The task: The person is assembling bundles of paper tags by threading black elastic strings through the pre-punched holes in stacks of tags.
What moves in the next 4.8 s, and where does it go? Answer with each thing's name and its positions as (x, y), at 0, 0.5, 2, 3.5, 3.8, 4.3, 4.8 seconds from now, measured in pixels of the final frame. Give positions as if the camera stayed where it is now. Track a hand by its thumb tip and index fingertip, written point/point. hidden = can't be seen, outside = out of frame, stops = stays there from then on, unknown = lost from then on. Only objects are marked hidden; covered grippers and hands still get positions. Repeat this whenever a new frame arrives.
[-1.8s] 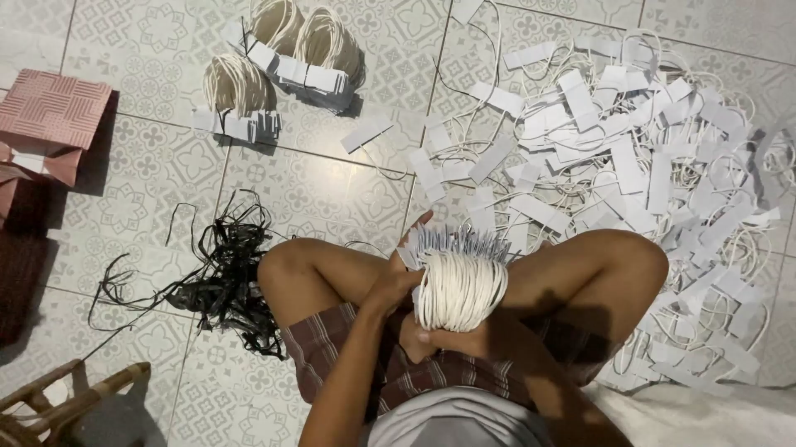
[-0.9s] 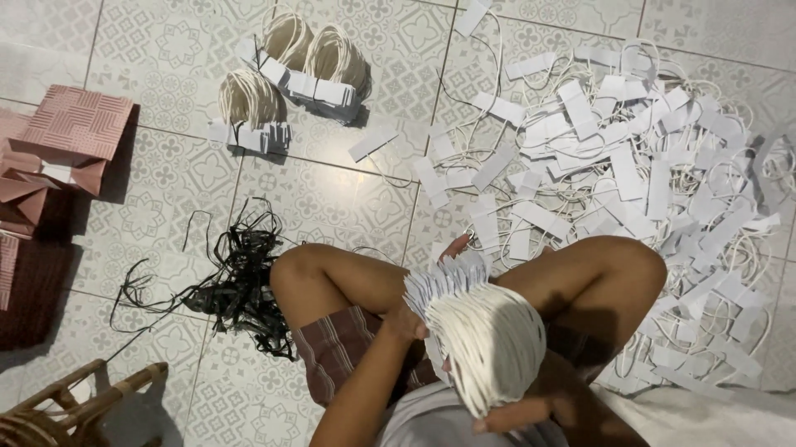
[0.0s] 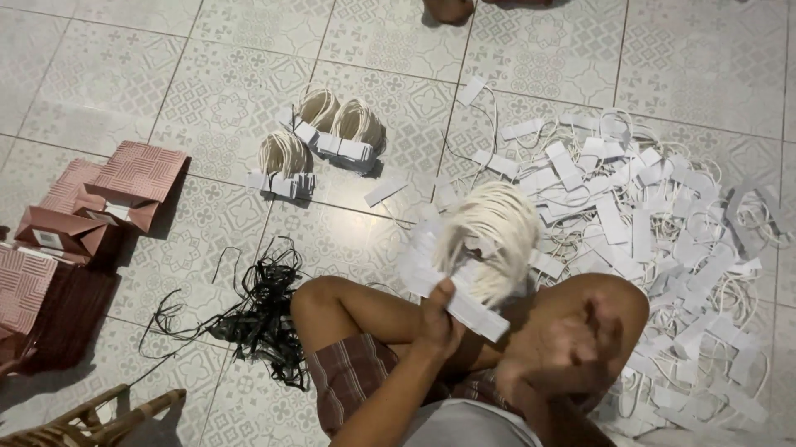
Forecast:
bundle of white paper tags with cord loops: (475, 255) (485, 259) (414, 264) (340, 200) (344, 204) (345, 205) (346, 197)
left hand: (449, 286)/(468, 261) (466, 296)/(404, 248) (418, 280)/(364, 248) (321, 202)/(335, 205) (322, 207)/(336, 208) (328, 203)/(343, 207) (333, 194)/(347, 198)
right hand: (521, 409)/(517, 373) (462, 330)/(509, 322) (423, 335)/(438, 271) (425, 261)/(415, 236) (433, 277)/(410, 264) (427, 263)/(420, 248) (441, 230)/(433, 214)

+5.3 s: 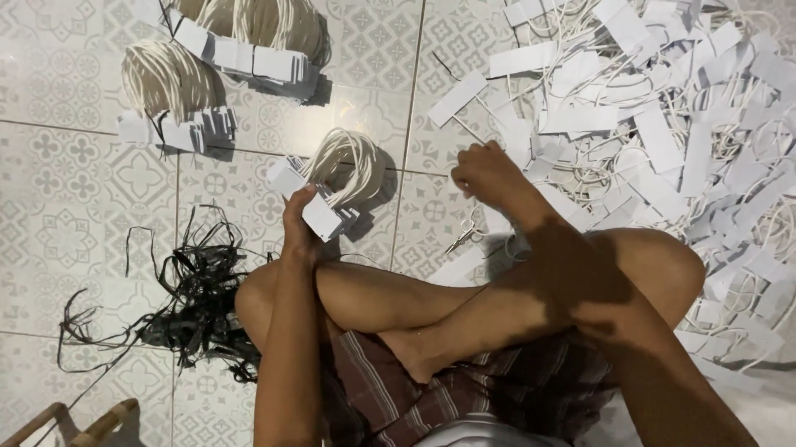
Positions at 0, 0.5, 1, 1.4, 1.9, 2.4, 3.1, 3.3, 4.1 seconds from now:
bundle of white paper tags with cord loops: (330, 183) (357, 191) (386, 198) (391, 195) (389, 194) (388, 198) (401, 222) (405, 228) (409, 227)
small metal scissors: (465, 235) (460, 207) (454, 175) (492, 186) stops
left hand: (307, 187)/(324, 185) (346, 193)/(317, 169) (373, 201)/(341, 163) (381, 197)/(348, 167) (379, 199)/(354, 175) (381, 205)/(351, 184) (410, 213)/(382, 171) (414, 216)/(402, 188) (421, 229)/(411, 192)
right hand: (465, 198)/(470, 190) (464, 226)/(464, 222) (433, 183)/(442, 153) (423, 186)/(426, 158) (416, 175)/(429, 155) (416, 180)/(423, 156) (394, 258)/(386, 196) (397, 270)/(380, 207) (400, 267)/(376, 205)

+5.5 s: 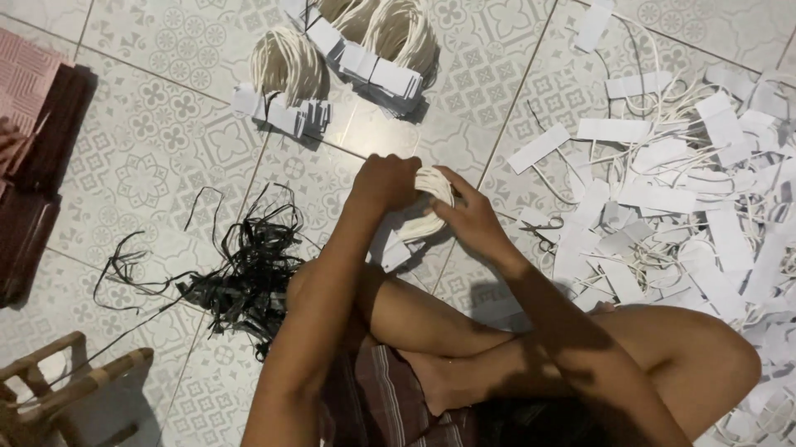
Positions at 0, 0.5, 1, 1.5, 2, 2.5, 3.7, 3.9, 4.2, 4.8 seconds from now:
bundle of white paper tags with cord loops: (417, 217) (447, 203) (527, 214) (529, 216) (489, 232) stops
tangled bunch of black strings: (246, 273) (246, 273) (246, 273) (246, 273) (246, 273) (246, 273) (184, 339) (181, 337) (182, 337) (210, 328)
thin black string scraps: hidden hidden hidden hidden hidden hidden (280, 246) (292, 239) (299, 220) (272, 410)
left hand: (412, 192)/(414, 169) (387, 205)/(367, 180) (387, 261)/(386, 259) (384, 205)/(378, 206) (428, 273)/(424, 266) (342, 384)/(341, 376) (208, 367)/(191, 357) (205, 363)/(189, 354) (192, 362)/(183, 356) (191, 350)/(192, 343)
right hand: (429, 206)/(431, 171) (478, 190)/(481, 173) (558, 199)/(548, 194) (551, 197)/(571, 180) (441, 262)/(428, 256) (319, 389)/(319, 385) (286, 257)/(271, 255) (299, 249)/(301, 247) (310, 236)/(316, 232) (245, 432)/(251, 422)

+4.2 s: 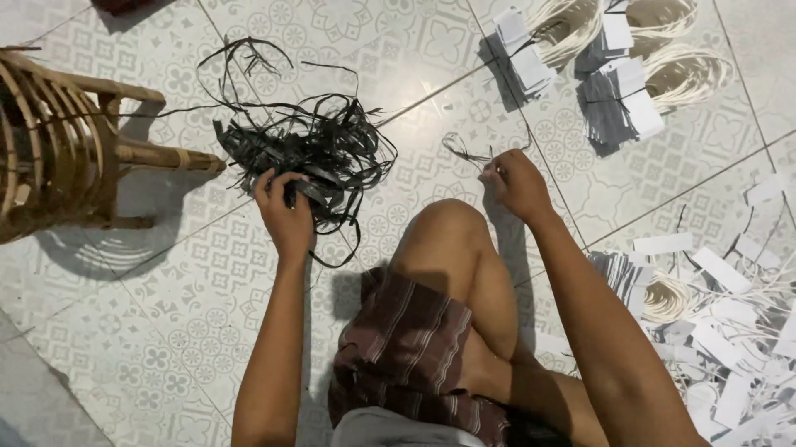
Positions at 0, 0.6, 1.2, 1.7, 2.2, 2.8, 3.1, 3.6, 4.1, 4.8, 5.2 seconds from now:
tangled bunch of black strings: (308, 159) (331, 172) (357, 183) (323, 168) (275, 163) (289, 174) (399, 192) stops
long black string: hidden hidden (407, 176) (467, 158) (511, 149) (577, 174) (616, 217) (602, 329) (630, 340) (622, 339) (594, 324)
thin black string scraps: (473, 151) (327, 282) stops
left hand: (299, 189)/(301, 177) (315, 179)/(313, 173) (312, 186)/(318, 187) (271, 189)/(281, 192) (244, 193)/(247, 191) (280, 259)/(278, 219) (456, 275)/(467, 263) (560, 271)/(578, 277) (558, 310)/(559, 314) (568, 332)/(571, 330) (577, 320)/(560, 323)
right hand: (484, 176)/(491, 177) (355, 296)/(351, 290) (416, 217)/(409, 181) (490, 144)/(503, 114) (597, 137)/(583, 133) (688, 193)/(669, 188) (700, 265)/(675, 255) (604, 403)/(607, 379) (604, 387)/(625, 381) (632, 372)/(699, 367) (618, 338)/(629, 329)

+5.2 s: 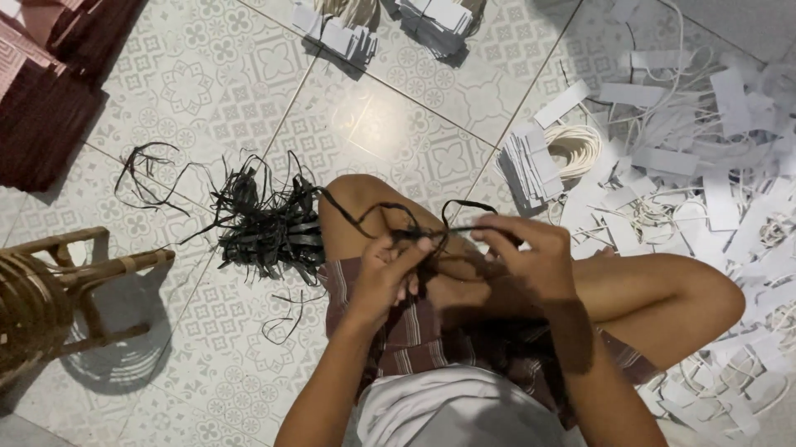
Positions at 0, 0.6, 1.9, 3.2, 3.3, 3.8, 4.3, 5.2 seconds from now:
long black string: (448, 231) (343, 192) (408, 202) (437, 206) (438, 208) (438, 213) (437, 219) (427, 227)
small metal scissors: hidden hidden (515, 209) (534, 216) (548, 218) (565, 262) (488, 269) (491, 281)
left hand: (423, 239)/(418, 250) (326, 200)/(321, 213) (405, 211)/(391, 221) (432, 213)/(432, 217) (430, 215)/(430, 218) (424, 228)/(428, 220) (426, 230)/(430, 223) (438, 252)/(441, 225)
right hand: (485, 228)/(482, 215) (583, 217)/(577, 214) (530, 216)/(529, 210) (538, 228)/(544, 225) (549, 227)/(554, 224) (543, 255)/(549, 249) (492, 276)/(478, 267) (468, 302)/(477, 283)

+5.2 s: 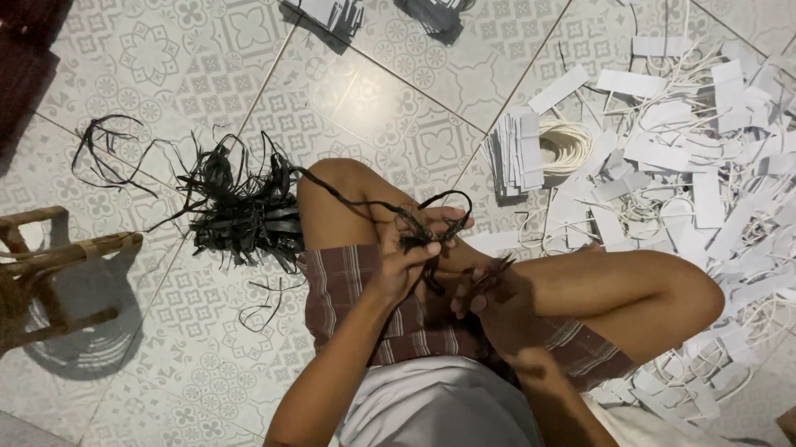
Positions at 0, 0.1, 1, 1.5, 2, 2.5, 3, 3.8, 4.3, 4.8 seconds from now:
long black string: (429, 217) (435, 219) (438, 222) (438, 224) (398, 202) (464, 183) (486, 197) (411, 186) (415, 203) (444, 221)
small metal scissors: (490, 274) (503, 267) (510, 247) (532, 234) (593, 216) (618, 218) (640, 214) (614, 230) (629, 227) (637, 223)
left hand: (439, 245)/(444, 215) (449, 250)/(455, 215) (438, 233)/(434, 225) (378, 200)/(377, 203) (227, 182)/(224, 187) (404, 197)/(401, 192) (455, 188)/(463, 192) (326, 142)/(328, 155) (346, 179)/(340, 172) (419, 207)/(417, 204)
right hand: (466, 294)/(476, 276) (467, 280)/(485, 270) (465, 255)/(493, 255) (501, 236)/(515, 234) (554, 213)/(575, 212) (579, 216)/(598, 214) (615, 214)/(627, 209) (573, 235)/(596, 232) (593, 228)/(612, 225) (592, 217)/(613, 218)

